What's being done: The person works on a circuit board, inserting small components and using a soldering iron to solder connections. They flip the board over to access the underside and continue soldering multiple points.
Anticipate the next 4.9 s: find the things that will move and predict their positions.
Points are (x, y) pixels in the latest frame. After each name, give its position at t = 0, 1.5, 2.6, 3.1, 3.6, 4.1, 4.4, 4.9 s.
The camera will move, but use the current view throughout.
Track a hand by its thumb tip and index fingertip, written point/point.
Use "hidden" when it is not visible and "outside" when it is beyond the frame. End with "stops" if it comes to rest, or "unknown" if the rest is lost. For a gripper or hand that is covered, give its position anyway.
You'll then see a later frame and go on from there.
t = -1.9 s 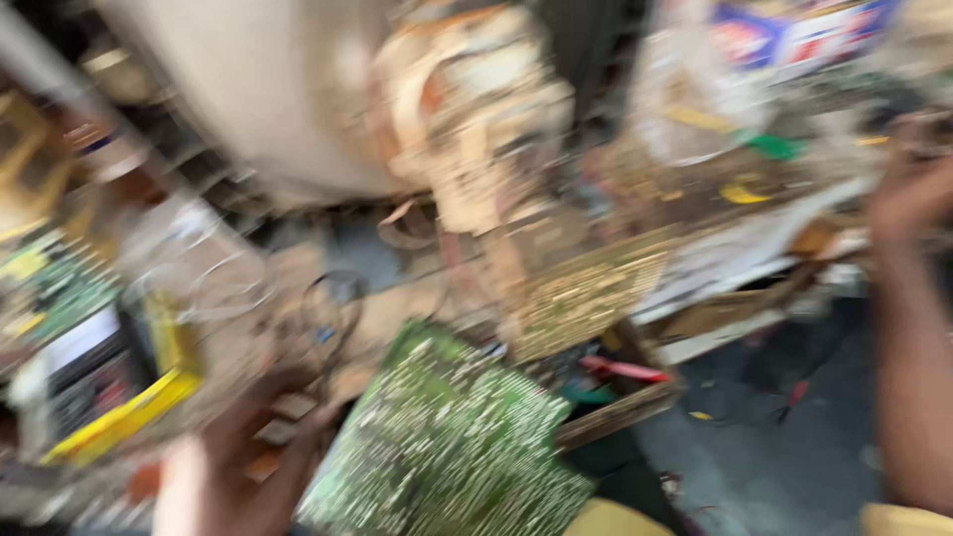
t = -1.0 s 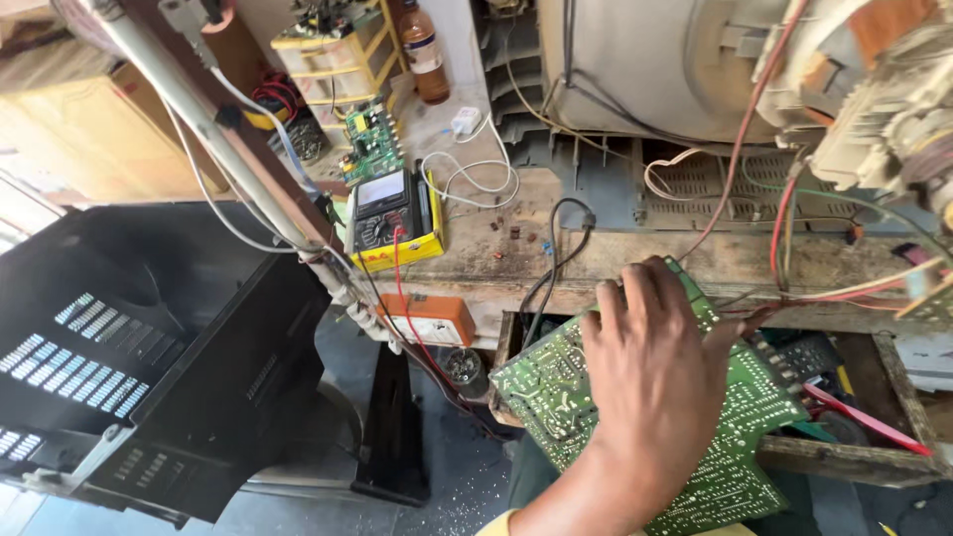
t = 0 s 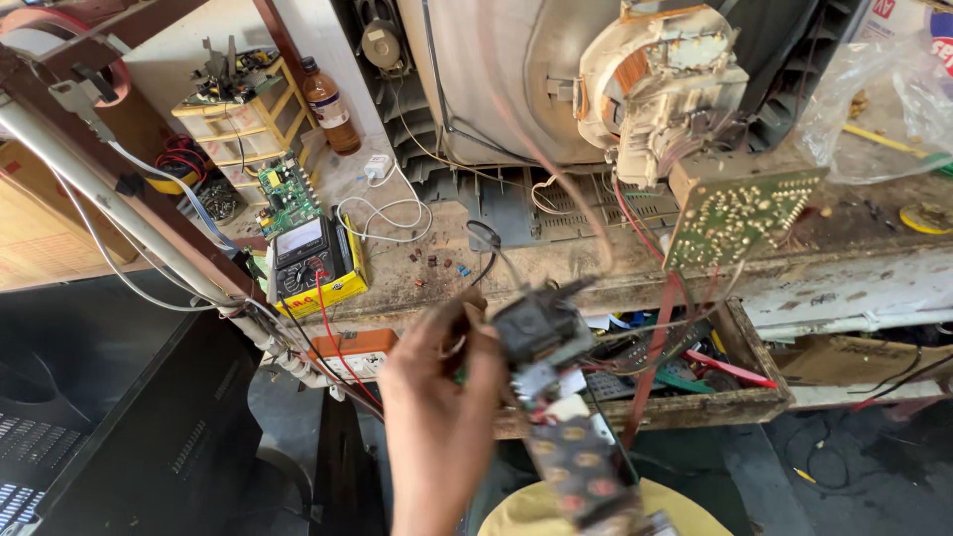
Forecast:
large TV circuit board: (566, 417) (570, 331) stops
small blue capacitor: (463, 271) hidden (634, 439) (637, 409) (630, 409) (629, 417) (627, 420) (636, 429)
left hand: (483, 333)/(477, 300) (453, 271)/(453, 266) (625, 445)/(628, 436) (633, 419)/(633, 411) (625, 417)/(630, 409) (632, 430)/(632, 421) (638, 439)/(637, 429) (635, 438)/(628, 436)
right hand: (661, 485)/(657, 465) (680, 459)/(662, 447) (645, 460)/(642, 436) (660, 428)/(655, 415) (657, 426)/(653, 403) (651, 432)/(647, 410) (656, 436)/(653, 417) (669, 447)/(667, 429)

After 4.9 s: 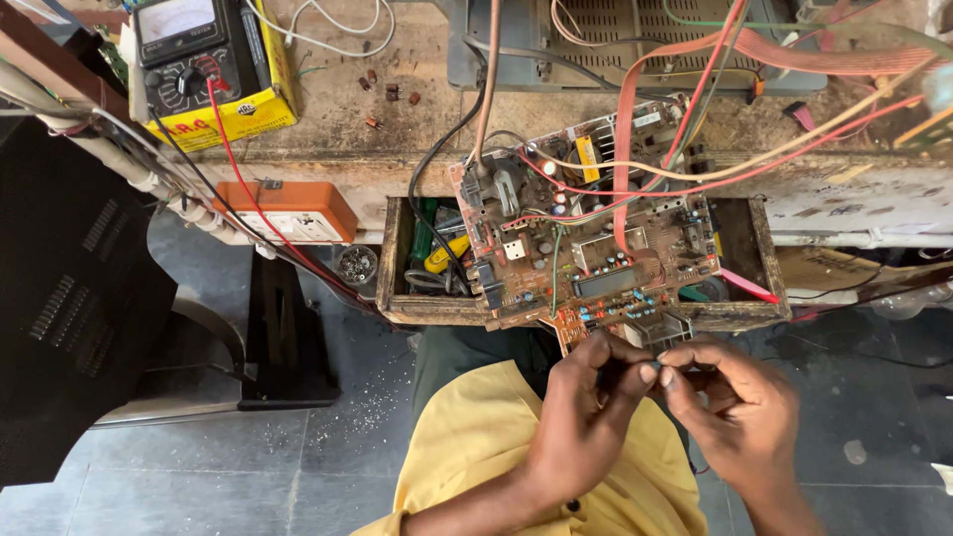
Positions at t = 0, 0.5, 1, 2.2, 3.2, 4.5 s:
small blue capacitor: (657, 365) (639, 352) (648, 362) (645, 364) outside outside
left hand: (651, 374)/(642, 370) (631, 349)/(630, 353) (637, 354)/(639, 366) (633, 360)/(636, 368) (731, 364)/(764, 324) (661, 402)/(690, 373)
right hand: (672, 375)/(675, 356) (653, 373)/(653, 351) (660, 375)/(657, 356) (656, 372)/(652, 361) outside outside

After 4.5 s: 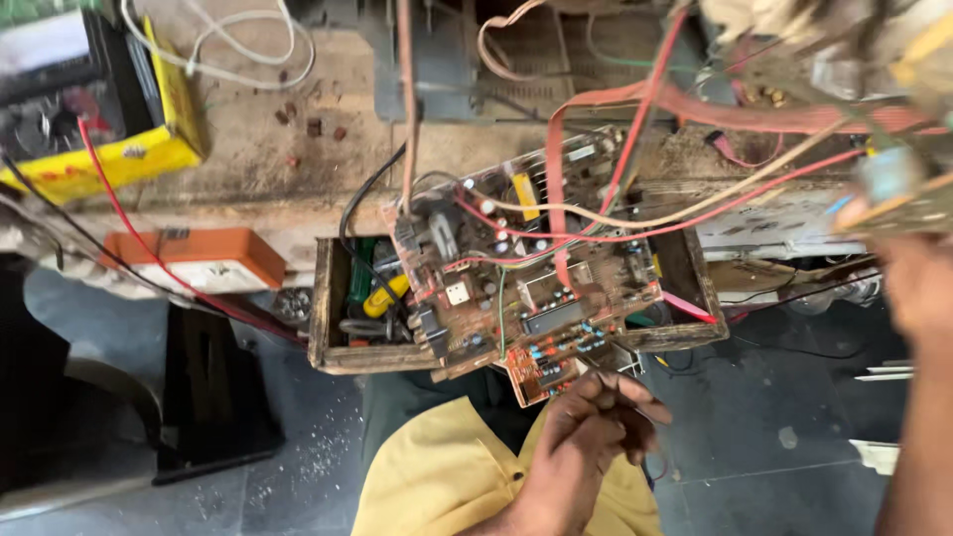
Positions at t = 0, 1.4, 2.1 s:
small blue capacitor: (841, 205) (637, 312) (621, 266)
left hand: (613, 428)/(639, 396) (620, 318)/(628, 318) (655, 379)/(672, 367)
right hand: (876, 229)/(884, 201) (659, 320)/(648, 300) (658, 277)/(637, 261)

